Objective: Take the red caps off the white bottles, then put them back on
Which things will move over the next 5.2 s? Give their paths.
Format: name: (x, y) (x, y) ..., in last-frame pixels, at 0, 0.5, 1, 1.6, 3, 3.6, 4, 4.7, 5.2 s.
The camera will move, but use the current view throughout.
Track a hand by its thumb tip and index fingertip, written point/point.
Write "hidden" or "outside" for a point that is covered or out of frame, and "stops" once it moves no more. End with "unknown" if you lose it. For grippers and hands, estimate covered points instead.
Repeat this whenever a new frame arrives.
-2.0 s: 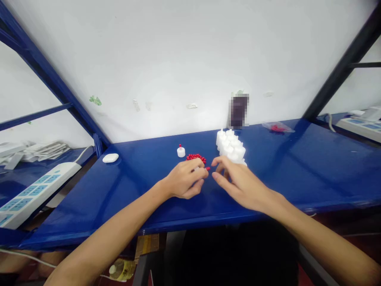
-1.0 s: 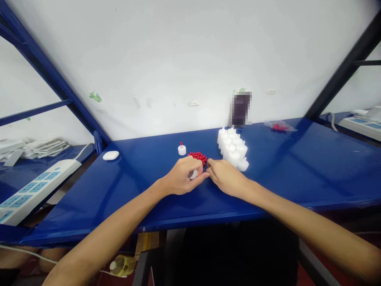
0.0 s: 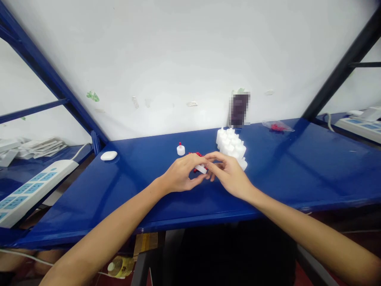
white nozzle lid: (201, 168) (245, 158) (243, 163) (243, 163) (243, 163) hidden hidden hidden hidden
white nozzle lid: (180, 149) (181, 151) (192, 160) (196, 173) (193, 161) (246, 157) (246, 158) stops
small red cap: (180, 144) (180, 144) (195, 150) hidden hidden hidden hidden hidden hidden
small red cap: hidden hidden hidden (181, 147) hidden hidden hidden (191, 155) hidden
left hand: (205, 177)/(209, 164) (184, 154)/(187, 148) (189, 160)/(196, 161) (205, 182)/(198, 179) (197, 171)/(199, 149) (183, 155)/(186, 148) (180, 150)/(184, 157) (197, 162)/(189, 161) (191, 153)/(183, 157)
right hand: (204, 164)/(200, 162) (251, 155)/(246, 156) (240, 167)/(253, 173) (203, 173)/(205, 174) (199, 154)/(201, 163) (250, 152)/(254, 155) (229, 159)/(231, 166) (194, 159)/(195, 158) (198, 155)/(199, 156)

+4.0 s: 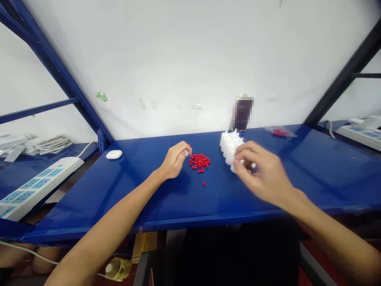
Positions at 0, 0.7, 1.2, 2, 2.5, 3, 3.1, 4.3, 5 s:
white nozzle lid: (186, 153) (191, 158) (184, 154) (206, 162) (255, 154) (254, 158) (254, 158) hidden hidden
left hand: (186, 150)/(190, 157) (203, 162)/(194, 161) (197, 154)/(188, 157) (207, 170)/(205, 150) (207, 173)/(203, 150) (201, 158)/(202, 150) (199, 157)/(201, 150) (193, 152)/(195, 148) (192, 151)/(195, 148)
right hand: (235, 161)/(236, 167) (199, 160)/(200, 159) (203, 156)/(203, 157) (214, 158)/(210, 162) (259, 152)/(261, 154) (252, 177)/(260, 183) (251, 182)/(253, 185) (229, 157)/(221, 154) (224, 156)/(217, 155)

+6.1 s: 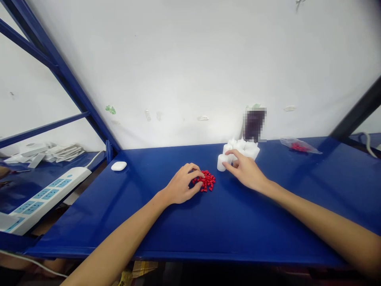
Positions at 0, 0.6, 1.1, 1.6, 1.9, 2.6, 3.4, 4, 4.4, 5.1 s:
white nozzle lid: (223, 160) (228, 164) (230, 170) (233, 169) (233, 169) (235, 174) (199, 165) (181, 161) stops
white nozzle lid: (221, 164) (226, 170) (229, 177) (231, 176) (231, 176) (233, 182) (241, 183) (233, 181) (241, 179) (238, 180)
white nozzle lid: (221, 168) (224, 174) (228, 181) (231, 180) (231, 180) (233, 186) (243, 186) (234, 184) (242, 183) (240, 184)
small red cap: hidden hidden hidden (225, 166) (226, 155) (234, 163) hidden hidden (179, 157) (179, 157)
left hand: (202, 182)/(205, 179) (199, 177)/(204, 176) (203, 181)/(202, 180) (222, 168)/(219, 168) (223, 157)/(224, 154) (237, 169)/(233, 168) (241, 174)/(239, 177) (181, 154)/(177, 157) (194, 172)/(197, 171) (197, 172)/(196, 173)
right hand: (224, 162)/(224, 157) (225, 169)/(224, 163) (230, 176)/(224, 167) (235, 166)/(226, 164) (233, 161)/(224, 169) (231, 163)/(227, 179) (234, 171)/(229, 181) (225, 172)/(228, 185) (234, 170)/(236, 184) (231, 169)/(233, 184)

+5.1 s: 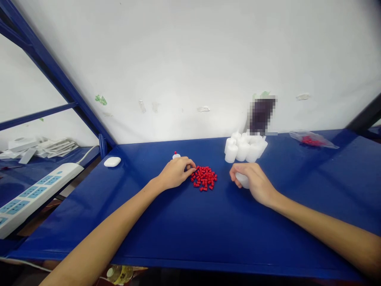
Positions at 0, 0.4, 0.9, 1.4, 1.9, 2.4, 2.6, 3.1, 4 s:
white nozzle lid: (242, 179) (226, 178) (225, 184) (226, 189) (187, 147) (177, 154) stops
white nozzle lid: (245, 184) (228, 188) (228, 193) (229, 193) (229, 179) (234, 170) (233, 177) (228, 176) hidden
small red cap: (196, 168) (213, 165) (219, 173) (196, 154) (180, 142) (175, 148) stops
left hand: (196, 168)/(195, 170) (213, 167)/(212, 167) (221, 174)/(219, 176) (223, 181)/(223, 179) (183, 146)/(182, 145) (176, 151)/(176, 147) (178, 151)/(179, 145) (196, 166)/(199, 165) (219, 189)/(222, 189)
right hand: (235, 167)/(236, 183) (222, 158)/(220, 183) (219, 166)/(219, 194) (215, 175)/(224, 194) (218, 165)/(220, 177) (215, 170)/(231, 176) (223, 165)/(229, 178) (221, 165)/(226, 180) (217, 187)/(212, 176)

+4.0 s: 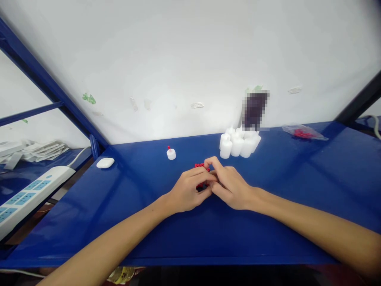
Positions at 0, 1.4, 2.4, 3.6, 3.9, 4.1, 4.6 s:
white nozzle lid: (227, 145) (227, 141) (228, 158) (224, 163) (221, 167) (224, 171) (225, 172)
white nozzle lid: (226, 150) (225, 149) (226, 167) (223, 172) (222, 177) (226, 179) (227, 180)
white nozzle lid: (224, 155) (224, 155) (224, 174) (222, 179) (221, 183) (227, 185) (229, 186)
small red cap: hidden hidden hidden (194, 153) (212, 156) (222, 161) (219, 158)
left hand: (214, 186)/(217, 185) (169, 145)/(168, 146) (190, 164)/(199, 164) (196, 156)/(195, 154) (216, 160)/(210, 159) (226, 164)/(218, 165) (227, 163)/(219, 156)
right hand: (212, 184)/(207, 173) (225, 131)/(220, 128) (222, 155)/(216, 165) (217, 163)/(212, 161) (218, 171)/(218, 176) (221, 158)/(223, 182) (217, 155)/(219, 181)

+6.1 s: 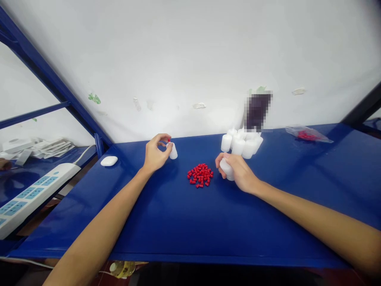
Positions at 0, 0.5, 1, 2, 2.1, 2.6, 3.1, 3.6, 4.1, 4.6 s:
white nozzle lid: (226, 166) (221, 170) (220, 168) (226, 170) (216, 166) (183, 155) stops
white nozzle lid: (230, 176) (225, 175) hidden hidden hidden hidden hidden hidden (213, 170) hidden
small red cap: hidden hidden (190, 170) hidden hidden (182, 149) stops
small red cap: hidden hidden hidden hidden hidden hidden hidden (194, 171) (204, 166) hidden
left hand: (171, 143)/(170, 137) (191, 168)/(188, 173) (189, 172)/(190, 172) (222, 174)/(221, 172) (221, 172)/(220, 171) (181, 155)/(184, 153) (186, 167)/(193, 167) (192, 173)/(196, 173) (203, 166)/(205, 165) (210, 176)/(215, 176)
right hand: (224, 153)/(218, 170) (219, 160)/(217, 172) (219, 158)/(210, 165) (212, 167)/(225, 179) (214, 166)/(225, 178) (215, 160)/(224, 174) (214, 165)/(225, 177) (211, 167)/(222, 179) (204, 169)/(211, 171) (207, 173)/(216, 178)

